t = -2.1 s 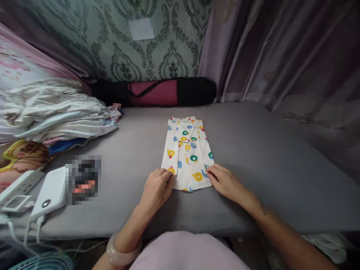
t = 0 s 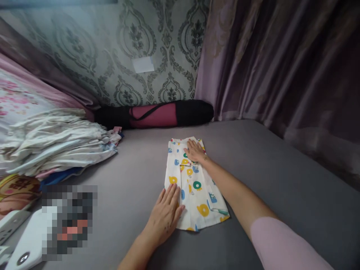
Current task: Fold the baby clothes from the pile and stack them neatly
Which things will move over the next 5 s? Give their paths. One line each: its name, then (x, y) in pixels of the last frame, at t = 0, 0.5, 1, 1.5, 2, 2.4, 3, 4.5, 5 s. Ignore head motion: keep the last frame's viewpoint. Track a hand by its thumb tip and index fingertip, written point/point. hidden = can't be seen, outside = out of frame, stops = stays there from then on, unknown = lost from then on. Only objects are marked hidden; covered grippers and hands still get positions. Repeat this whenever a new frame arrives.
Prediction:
white baby shirt with colorful letter print: (192, 180) (192, 180) (192, 180) (192, 180) (192, 183) (192, 182) (191, 177) (187, 163) (187, 163)
left hand: (182, 207)/(182, 188) (182, 207)/(182, 189) (183, 208)/(182, 190) (167, 199)/(164, 189) (170, 200)/(165, 190) (161, 204)/(170, 195) (167, 194)/(174, 193) (180, 186)/(181, 174) (171, 181)/(172, 172)
right hand: (185, 148)/(188, 140) (170, 148)/(170, 142) (183, 145)/(185, 140) (220, 172)/(219, 174) (220, 193)/(218, 191) (226, 196)/(212, 190) (220, 190)/(210, 187) (196, 179)/(189, 168) (180, 178)/(176, 166)

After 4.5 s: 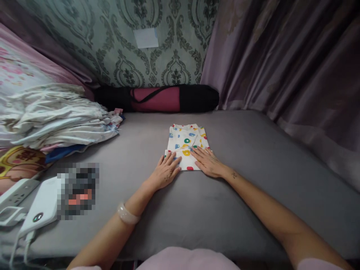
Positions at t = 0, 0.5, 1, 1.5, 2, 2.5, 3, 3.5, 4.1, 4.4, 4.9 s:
white baby shirt with colorful letter print: (188, 148) (188, 148) (188, 148) (188, 148) (189, 149) (189, 149) (191, 149) (191, 177) (188, 158) stops
left hand: (180, 169)/(181, 158) (171, 164)/(173, 156) (158, 157)/(163, 152) (166, 159)/(167, 154) (174, 170)/(176, 167) (165, 169)/(178, 163) (162, 166)/(178, 157) (154, 197)/(171, 184) (167, 153)/(167, 157) (167, 151)/(167, 151) (177, 152)/(177, 146)
right hand: (196, 163)/(189, 153) (180, 161)/(177, 150) (169, 161)/(166, 151) (173, 161)/(168, 152) (212, 169)/(206, 165) (215, 165)/(204, 156) (217, 160)/(206, 153) (226, 191)/(213, 184) (208, 150)/(208, 156) (208, 152)/(210, 151) (197, 151)/(192, 146)

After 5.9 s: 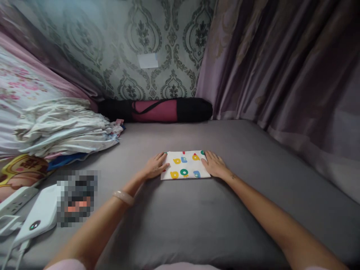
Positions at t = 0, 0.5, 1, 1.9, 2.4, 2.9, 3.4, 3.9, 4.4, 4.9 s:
left hand: (169, 161)/(166, 154) (176, 157)/(174, 153) (174, 153)/(174, 153) (168, 172)/(174, 170) (168, 173)/(172, 170) (160, 170)/(164, 165) (152, 169)/(157, 163) (170, 174)/(172, 172) (164, 163)/(161, 162) (170, 161)/(163, 161)
right hand: (203, 158)/(206, 151) (192, 156)/(190, 151) (195, 155)/(194, 153) (199, 161)/(192, 158) (186, 156)/(188, 149) (167, 158)/(169, 150) (159, 160)/(160, 152) (185, 160)/(188, 152) (205, 155)/(207, 157) (200, 159)/(199, 153)

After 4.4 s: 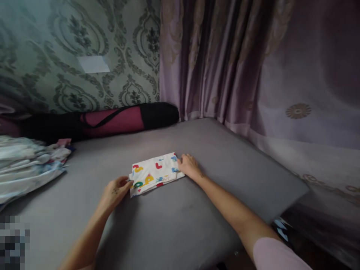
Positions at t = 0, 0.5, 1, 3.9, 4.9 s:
white baby shirt with colorful letter print: (157, 173) (159, 173) (199, 148) (213, 135) (213, 135)
left hand: (134, 180)/(131, 180) (141, 176)/(134, 178) (161, 171)/(155, 165) (160, 171)/(153, 167) outside
right hand: (178, 159)/(180, 160) (174, 165)/(172, 158) (210, 145)/(208, 140) (188, 142)/(190, 136) (151, 169)/(153, 160)

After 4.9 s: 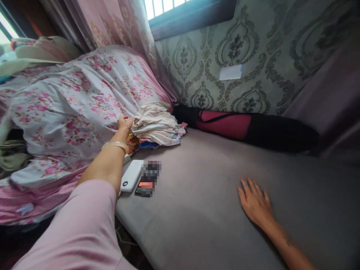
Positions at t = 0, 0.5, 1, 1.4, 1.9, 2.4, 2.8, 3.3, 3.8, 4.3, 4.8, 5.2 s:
pale pink long-sleeved baby top: (154, 120) (154, 120) (157, 114) (184, 124) (210, 156) (229, 177) (260, 186) (259, 206) (263, 206) (270, 192) (262, 192) (273, 196)
right hand: (241, 190)/(243, 181) (241, 191)/(242, 181) (241, 190)/(242, 181) (241, 190)/(242, 181) (245, 190)/(245, 180) (248, 196)/(242, 189) (300, 187)/(304, 192) (292, 205)/(281, 198) (266, 193)/(262, 191) (301, 185)/(294, 183) (288, 187)/(285, 186) (312, 196)/(302, 194)

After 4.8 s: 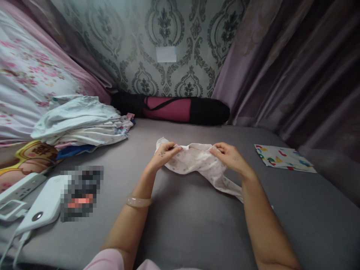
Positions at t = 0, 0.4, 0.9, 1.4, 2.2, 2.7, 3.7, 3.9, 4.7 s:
pale pink long-sleeved baby top: (197, 160) (201, 160) (201, 149) (204, 131) (206, 136) (208, 124) (220, 147) (220, 175) (194, 193)
left hand: (182, 149)/(177, 154) (186, 149)/(182, 148) (186, 107)/(182, 113) (190, 89)/(185, 91) (195, 91)/(189, 98) (193, 97)/(189, 101) (182, 119)/(184, 115) (163, 107)/(170, 102) (181, 149)/(180, 151)
right hand: (211, 150)/(211, 149) (219, 151)/(217, 152) (252, 121)/(236, 122) (237, 93)/(234, 96) (238, 101)/(233, 99) (240, 97)/(232, 102) (280, 117)/(264, 112) (323, 129)/(294, 118) (208, 153)/(208, 156)

